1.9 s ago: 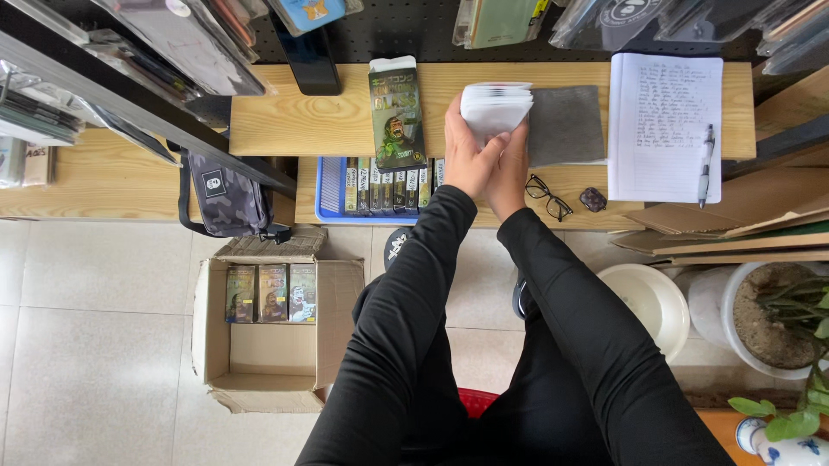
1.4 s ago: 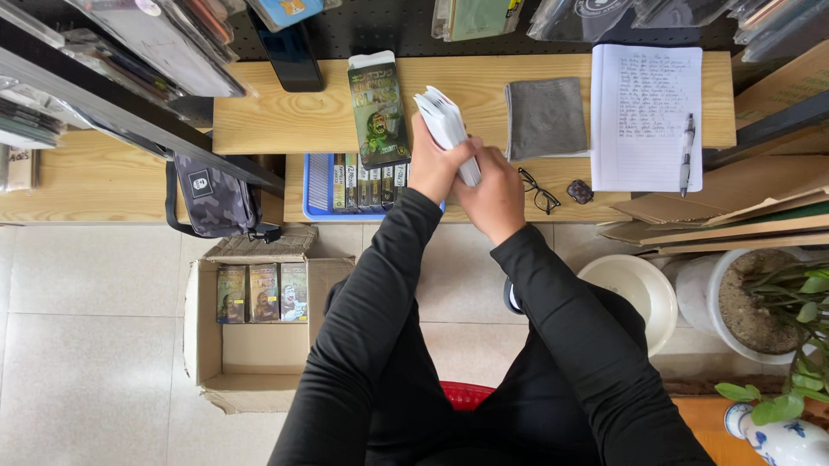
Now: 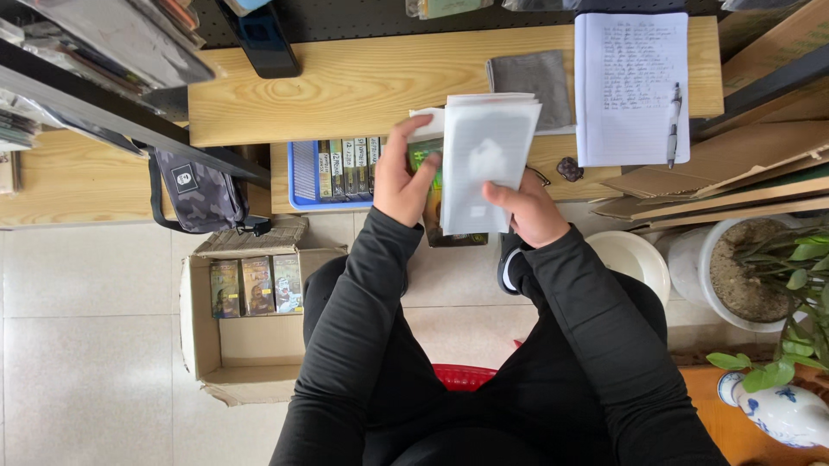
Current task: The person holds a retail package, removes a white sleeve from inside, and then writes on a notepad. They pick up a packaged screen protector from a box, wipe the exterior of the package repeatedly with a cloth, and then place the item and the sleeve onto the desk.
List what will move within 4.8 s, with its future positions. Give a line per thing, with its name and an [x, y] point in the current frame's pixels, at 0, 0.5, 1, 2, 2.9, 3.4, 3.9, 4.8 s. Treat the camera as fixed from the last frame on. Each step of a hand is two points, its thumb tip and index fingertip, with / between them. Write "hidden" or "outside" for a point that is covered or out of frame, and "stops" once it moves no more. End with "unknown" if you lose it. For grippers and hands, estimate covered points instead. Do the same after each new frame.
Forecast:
stack of white sleeved screen protectors: [487, 162] [608, 130] [537, 160] [485, 147] [476, 173] [478, 174] [495, 146] [504, 179]
green holographic screen protector box: [434, 188] [465, 186] [458, 192] [461, 200] [467, 192] [469, 194] [485, 163] [487, 171]
left hand: [430, 157]/[427, 116] [466, 192]/[462, 152] [459, 188]/[448, 151] [467, 182]/[449, 142] [471, 194]/[452, 145] [472, 194]/[453, 145] [513, 210]/[444, 139] [490, 180]/[463, 145]
right hand: [482, 184]/[474, 160] [547, 153]/[566, 106] [497, 182]/[506, 165] [489, 179]/[495, 151] [487, 176]/[483, 165] [483, 177]/[487, 164] [493, 164]/[521, 139] [536, 165]/[534, 173]

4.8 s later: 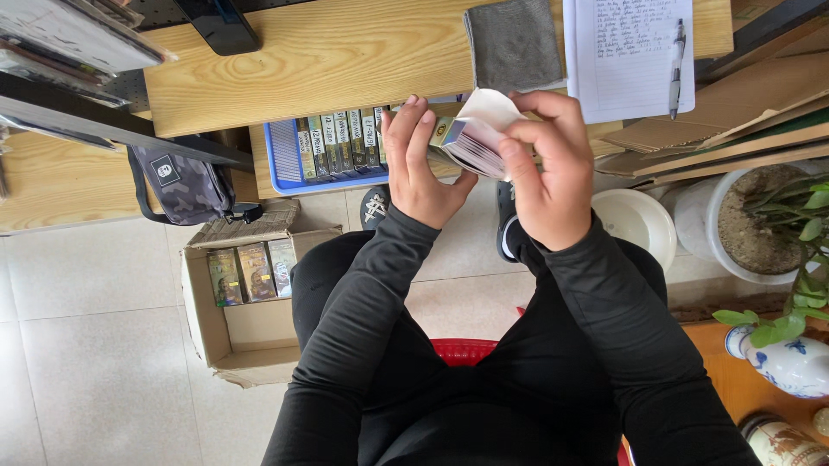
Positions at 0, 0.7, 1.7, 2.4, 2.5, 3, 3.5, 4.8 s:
green holographic screen protector box: [456, 142] [446, 140] [414, 111] [408, 111] [412, 116] [418, 117] [421, 112] [458, 193]
left hand: [469, 149]/[431, 113] [455, 155]/[432, 107] [361, 107]/[333, 93] [359, 104]/[313, 76] [361, 108]/[334, 86] [357, 113]/[391, 113] [352, 111]/[389, 118] [434, 144]/[410, 123]
right hand: [509, 132]/[509, 141] [488, 134]/[490, 131] [481, 121]/[491, 87] [481, 141]/[506, 86] [463, 152]/[505, 77] [445, 160]/[462, 117] [452, 145]/[471, 104] [496, 123]/[511, 97]

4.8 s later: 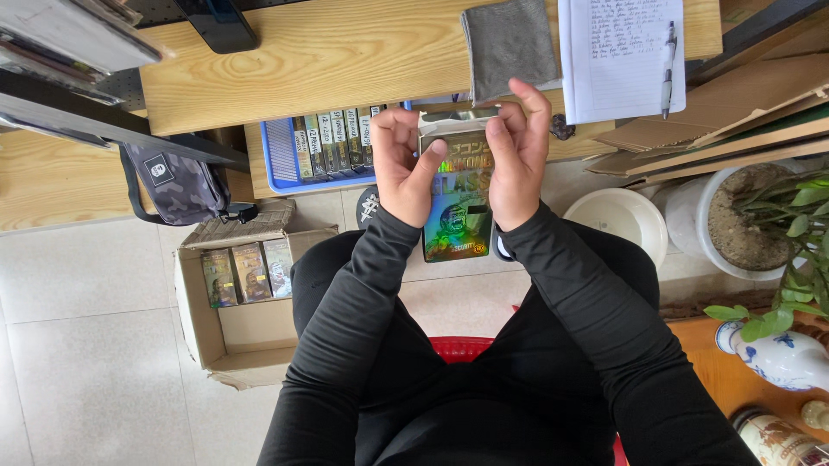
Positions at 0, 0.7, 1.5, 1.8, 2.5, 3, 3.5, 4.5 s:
green holographic screen protector box: [457, 189] [454, 195] [455, 200] [451, 195] [391, 122] [413, 76] [418, 71] [400, 69]
left hand: [433, 141]/[410, 119] [439, 137]/[446, 126] [433, 140]/[451, 145] [455, 140]/[444, 133] [359, 90]/[325, 48] [406, 108]/[378, 61] [413, 110]/[377, 51] [396, 110]/[363, 51]
right hand: [495, 119]/[510, 94] [489, 124]/[469, 126] [497, 126]/[466, 142] [508, 116]/[466, 117] [424, 168]/[425, 174] [441, 142]/[437, 129] [447, 153]/[454, 123] [660, 80]/[666, 65]

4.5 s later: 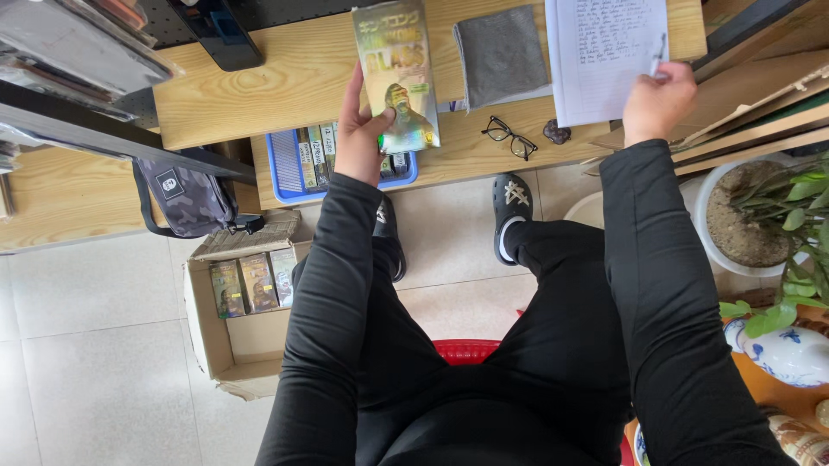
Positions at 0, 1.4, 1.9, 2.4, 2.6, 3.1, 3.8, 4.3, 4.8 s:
green holographic screen protector box: [396, 78] [368, 59] stops
lined notebook with handwriting: [606, 47] [498, 93] [472, 126] [475, 120] [482, 112] [484, 121] [496, 116] [496, 108] [461, 97]
grey and clear ballpoint pen: [657, 62] [571, 211] [625, 142] [565, 110] [550, 102] [580, 90] [574, 87] stops
left hand: [393, 116]/[361, 62] [443, 133]/[440, 106] [454, 174]/[437, 137] [450, 173]/[440, 139] [446, 167]/[435, 130] [464, 185]/[445, 134] [461, 191]/[452, 139] [456, 188]/[445, 138] [445, 176]/[426, 129]
right hand: [648, 82]/[652, 68] [532, 183]/[558, 170] [658, 98]/[617, 135] [608, 61]/[566, 108] [533, 100]/[535, 112] [558, 78]/[549, 89] [556, 76]/[545, 89] [551, 76]/[537, 80] [542, 85]/[531, 88]

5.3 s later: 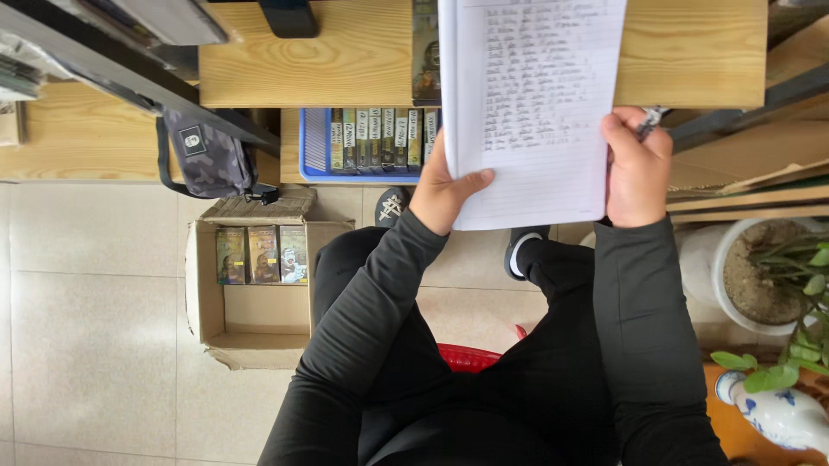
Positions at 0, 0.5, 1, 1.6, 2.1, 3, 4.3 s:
lined notebook with handwriting: [531, 97] [553, 86] [577, 97] [556, 119] [544, 131] [553, 138] [555, 145]
grey and clear ballpoint pen: [646, 126] [673, 129] [732, 148] [585, 197] [576, 208] [575, 222] [579, 223]
left hand: [494, 171]/[466, 108] [511, 187]/[501, 128] [525, 189]/[518, 130] [520, 191]/[507, 142] [510, 199]/[497, 153] [517, 208]/[504, 164] [515, 212]/[505, 170]
right hand: [603, 118]/[602, 112] [640, 114]/[633, 114] [795, 154]/[729, 104] [546, 177]/[552, 160] [527, 184]/[531, 179] [531, 178]/[536, 198] [533, 175]/[542, 204]

